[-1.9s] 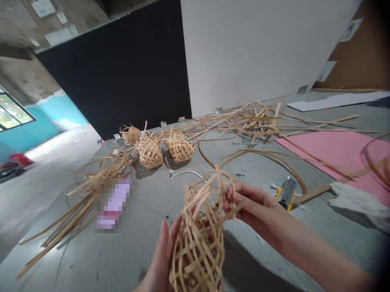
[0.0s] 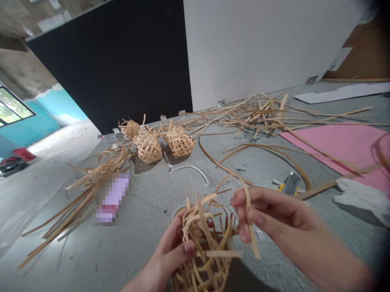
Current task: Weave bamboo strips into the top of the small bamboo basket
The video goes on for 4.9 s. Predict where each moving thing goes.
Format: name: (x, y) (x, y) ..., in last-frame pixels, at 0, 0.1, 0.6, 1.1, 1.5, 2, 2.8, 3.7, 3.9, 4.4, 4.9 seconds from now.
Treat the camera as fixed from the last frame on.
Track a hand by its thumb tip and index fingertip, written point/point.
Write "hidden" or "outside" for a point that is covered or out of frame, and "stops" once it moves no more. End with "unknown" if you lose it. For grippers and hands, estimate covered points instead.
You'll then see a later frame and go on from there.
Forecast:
small woven bamboo basket: (205, 251) (202, 250) (204, 252) (204, 252) (203, 260) (204, 261) (204, 254) (200, 251) (199, 251) (201, 254) (195, 250)
thin bamboo weaving strip: (247, 196) (246, 199) (228, 203) (225, 204) (225, 202) (227, 205) (225, 201) (221, 204) (222, 206) (208, 197) (201, 194)
left hand: (193, 244)/(198, 212) (191, 234)/(197, 209) (195, 233)/(197, 211) (195, 238)/(192, 222) (194, 238)/(199, 233) (192, 240)/(199, 239) (212, 273)/(194, 225) (211, 263)/(191, 225) (208, 256)/(191, 230) (187, 272)/(173, 213) unknown
right hand: (242, 211)/(231, 209) (239, 209)/(235, 218) (213, 220)/(209, 224) (212, 217)/(212, 224) (213, 221)/(216, 230) (214, 224)/(217, 238) (214, 217)/(214, 223) (209, 224)/(211, 234) (208, 229)/(208, 238) (283, 211)/(256, 211) (209, 205)/(205, 202)

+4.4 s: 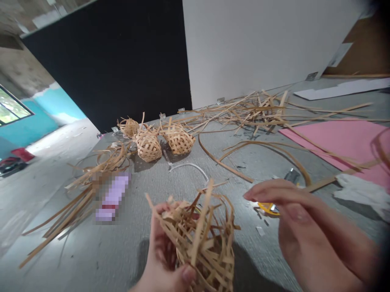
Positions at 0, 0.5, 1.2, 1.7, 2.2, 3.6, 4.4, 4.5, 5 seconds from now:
small woven bamboo basket: (202, 251) (196, 247) (191, 241) (191, 224) (191, 233) (196, 254) (202, 260) (202, 258) (200, 248)
thin bamboo weaving strip: (208, 195) (201, 191) (193, 186) (215, 201) (200, 189) (211, 199) (216, 204) (215, 202) (217, 197)
right hand: (285, 207)/(258, 207) (210, 202)/(206, 199) (206, 215)/(198, 204) (205, 234)/(193, 201) (204, 235)/(197, 204) (203, 235)/(213, 247) (211, 233)/(217, 250) (210, 230)/(215, 246) (210, 220)/(214, 232)

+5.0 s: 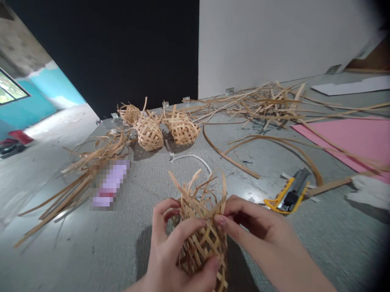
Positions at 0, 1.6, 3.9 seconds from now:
thin bamboo weaving strip: (224, 191) (223, 209) hidden
left hand: (201, 244)/(203, 227) (220, 269)/(192, 220) unknown
right hand: (214, 215)/(218, 228) (216, 215)/(212, 224) (217, 230)/(198, 228)

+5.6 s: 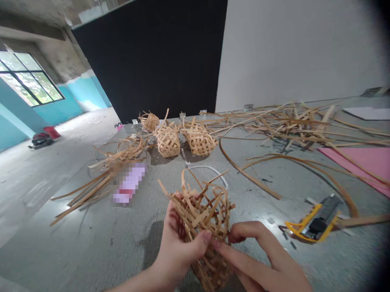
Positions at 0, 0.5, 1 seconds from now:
small woven bamboo basket: (204, 235) (211, 239) (217, 236)
thin bamboo weaving strip: hidden (215, 236) (239, 240)
left hand: (209, 229)/(191, 205) (220, 249)/(195, 204) outside/(204, 205)

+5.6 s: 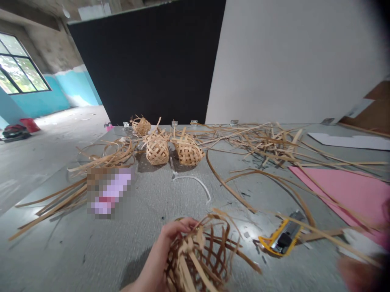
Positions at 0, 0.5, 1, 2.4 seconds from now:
small woven bamboo basket: (200, 258) (197, 262) (196, 266) (190, 257)
thin bamboo weaving strip: hidden (279, 232) (244, 197) (218, 211)
left hand: outside/(185, 232) outside/(183, 221) (197, 287)/(185, 224) (196, 257)/(179, 217)

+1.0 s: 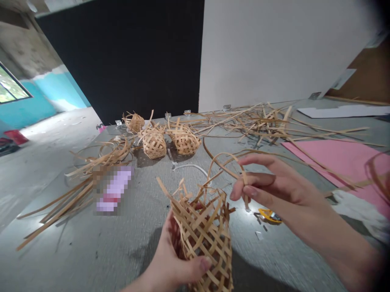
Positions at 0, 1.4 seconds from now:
small woven bamboo basket: (205, 243) (198, 237)
thin bamboo weaving strip: (243, 172) (220, 190)
left hand: (207, 260)/(190, 208) (203, 235)/(184, 204)
right hand: (241, 181)/(239, 166) (209, 214)/(215, 213)

